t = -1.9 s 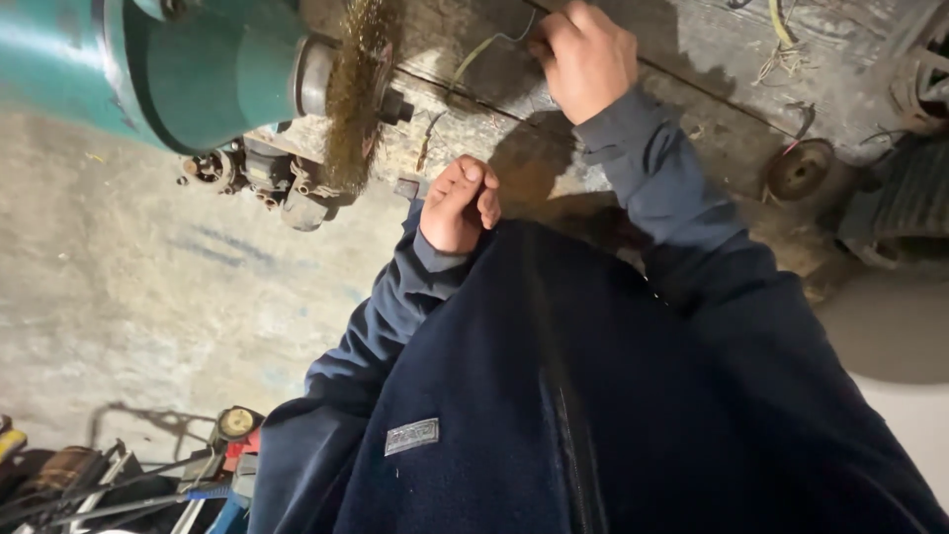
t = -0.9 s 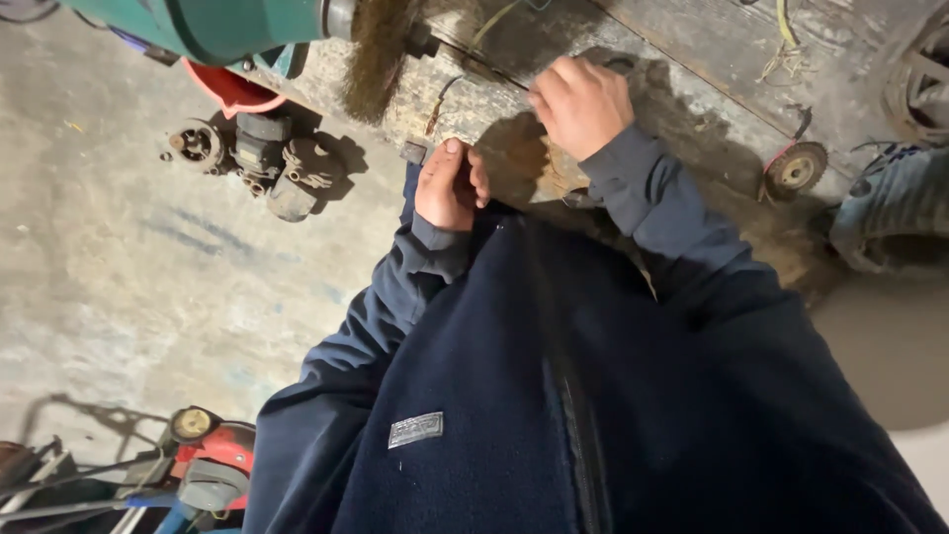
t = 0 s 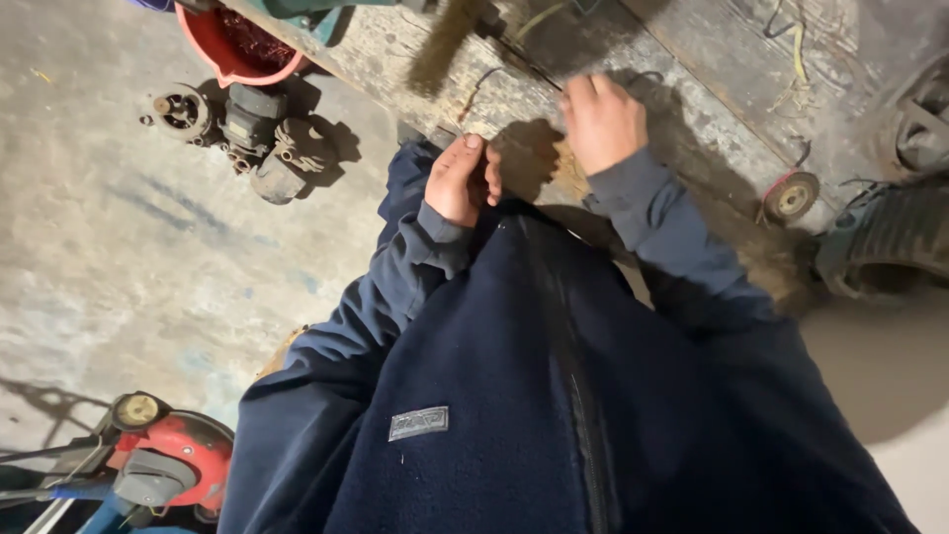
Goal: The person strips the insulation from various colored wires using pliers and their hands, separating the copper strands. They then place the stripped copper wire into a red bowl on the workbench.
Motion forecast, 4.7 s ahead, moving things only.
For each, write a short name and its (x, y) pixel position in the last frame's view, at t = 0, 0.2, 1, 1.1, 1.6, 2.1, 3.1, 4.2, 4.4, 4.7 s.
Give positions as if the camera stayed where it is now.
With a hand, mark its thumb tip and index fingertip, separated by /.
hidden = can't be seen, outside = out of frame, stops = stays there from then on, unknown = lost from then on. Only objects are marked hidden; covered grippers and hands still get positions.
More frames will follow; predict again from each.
wire with green sleeve and blue end: (519, 36) (519, 36) (519, 36) (519, 36) (519, 36) (519, 36) (519, 36) (543, 48) (547, 50) (520, 103)
short yellow insulation sleeve: (464, 111) (464, 111) (464, 111) (464, 111) (464, 111) (464, 111) (464, 111) hidden hidden (509, 130)
left hand: (470, 140)/(490, 158) (475, 141)/(494, 159) (422, 135)/(427, 140) (358, 113)/(364, 117) (248, 44)/(226, 13) (298, 95)/(301, 93) (424, 112)/(448, 89) (358, 154)/(351, 151) (446, 176)/(441, 170) (491, 159)/(503, 119)
right hand: (564, 102)/(575, 97) (591, 111)/(598, 90) (470, 219)/(472, 205) (474, 224)/(477, 214) (486, 232)/(488, 219) (490, 197)/(499, 193) (592, 138)/(596, 125) (556, 135)/(556, 110) (536, 111)/(528, 88) (528, 123)/(527, 112)

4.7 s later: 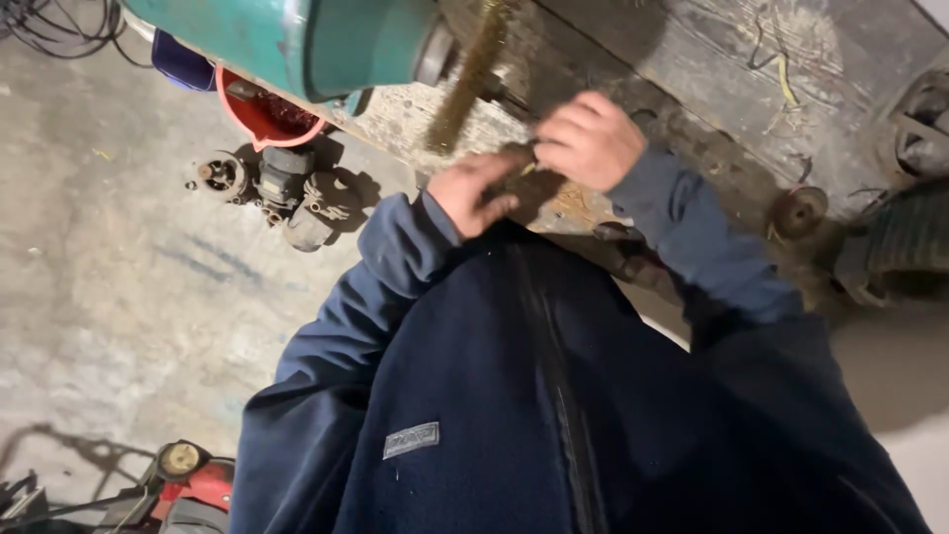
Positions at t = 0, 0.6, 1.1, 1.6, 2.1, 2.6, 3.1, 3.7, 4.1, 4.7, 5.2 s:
wire with green sleeve and blue end: (537, 145) (660, 231) (661, 255) (646, 259) (662, 282) (716, 287) (786, 276) (648, 248) (658, 273) (670, 274) (684, 267)
red and black pliers: (635, 258) (635, 258) (635, 258) (635, 258) (635, 258) (635, 258) (635, 258) (676, 249) (727, 240) (673, 261) (677, 267)
short yellow insulation sleeve: (528, 169) (589, 226) (592, 232) (571, 231) (555, 246) (594, 155) (729, 141) stops
left hand: (514, 199)/(522, 160) (560, 236)/(556, 242) (596, 241)/(591, 197) (576, 207)/(602, 189) (640, 267)/(628, 275) (647, 176)/(642, 187) (776, 266)/(782, 249) (654, 214)/(669, 210) (652, 264)/(675, 220) (648, 275)/(683, 236) (694, 279)/(699, 272)
right hand: (545, 160)/(544, 150) (627, 231)/(639, 214) (627, 252)/(637, 247) (611, 263)/(615, 258) (607, 288)/(605, 291) (701, 298)/(682, 295) (739, 262)/(714, 261) (663, 264)/(687, 225) (704, 263)/(705, 234) (666, 279)/(667, 235) (661, 262)/(667, 243)

